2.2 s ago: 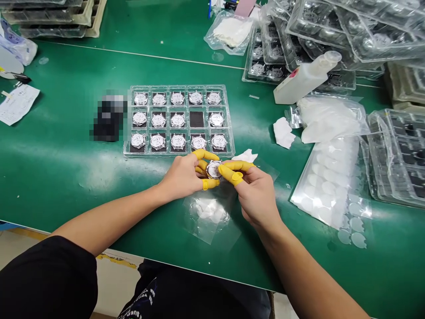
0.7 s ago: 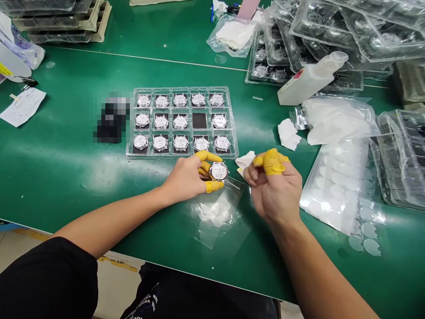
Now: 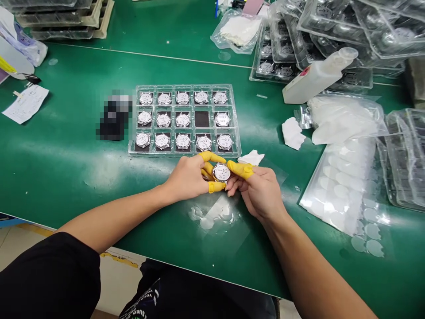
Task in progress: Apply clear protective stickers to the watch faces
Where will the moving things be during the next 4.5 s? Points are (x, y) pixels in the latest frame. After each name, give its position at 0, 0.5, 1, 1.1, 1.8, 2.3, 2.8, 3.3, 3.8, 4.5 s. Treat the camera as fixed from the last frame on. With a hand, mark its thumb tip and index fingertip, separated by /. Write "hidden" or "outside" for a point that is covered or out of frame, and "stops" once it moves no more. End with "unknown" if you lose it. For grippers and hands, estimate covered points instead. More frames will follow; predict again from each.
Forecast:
silver watch case with white dial: (221, 172) (220, 171) (221, 171) (220, 171) (220, 170) (220, 170) (220, 170) (221, 172) (202, 120) (202, 118)
silver watch case with white dial: (222, 119) (222, 119) (222, 119) (222, 119) (222, 119) (222, 119) (222, 119) (222, 119) (225, 132) (229, 153)
right hand: (227, 165)/(229, 180) (223, 177)/(224, 172) (225, 177)/(224, 168) (226, 178)/(224, 167) (223, 179)/(226, 167) (225, 177)/(227, 165) (227, 177)/(227, 165) (221, 180)/(232, 167) (207, 116)/(213, 112) (223, 148)/(235, 132)

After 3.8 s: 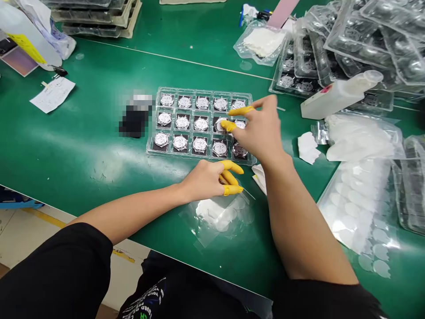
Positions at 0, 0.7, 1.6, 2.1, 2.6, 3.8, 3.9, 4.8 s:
silver watch case with white dial: (246, 139) (249, 159) (237, 173) (232, 176) (237, 176) (241, 178) (241, 179) (244, 185)
left hand: (239, 192)/(241, 177) (243, 192)/(241, 162) (240, 191)/(240, 165) (234, 191)/(240, 170) (233, 192)/(241, 169) (240, 190)/(245, 169) (238, 188)/(246, 170) (242, 200)/(250, 177)
right hand: (225, 121)/(232, 118) (244, 154)/(255, 140) (261, 168)/(260, 166) (243, 175)/(241, 175) (239, 180)/(240, 177) (251, 180)/(250, 175) (253, 179)/(252, 180) (269, 168)/(265, 176)

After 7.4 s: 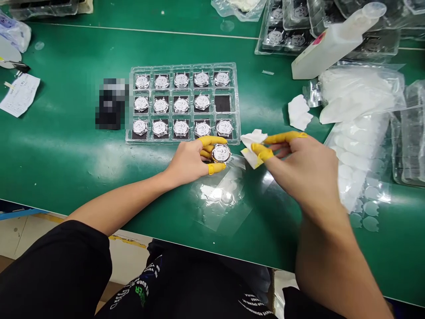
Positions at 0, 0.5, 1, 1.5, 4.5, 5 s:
silver watch case with white dial: (220, 153) (221, 153) (218, 156) (221, 154) (227, 97) (227, 97)
small yellow and white scraper card: (252, 157) (269, 148) (223, 159) (229, 157) (264, 158) (264, 158)
right hand: (253, 152)/(260, 150) (271, 151)/(267, 146) (230, 152)/(222, 155) (241, 154)/(235, 153) unknown

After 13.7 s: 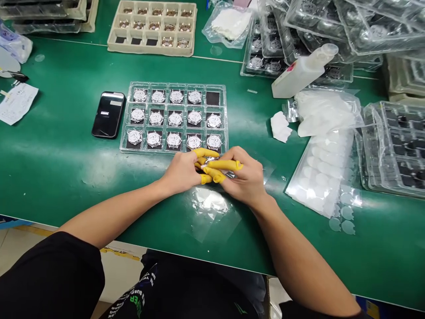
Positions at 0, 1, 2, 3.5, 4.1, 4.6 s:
small yellow and white scraper card: (256, 171) (256, 171) hidden (265, 155) (226, 163) (227, 162)
right hand: (214, 163)/(213, 162) (232, 167)/(233, 165) (216, 160)/(219, 161) (253, 161)/(267, 171) (222, 167)/(233, 175) (219, 159)/(225, 148)

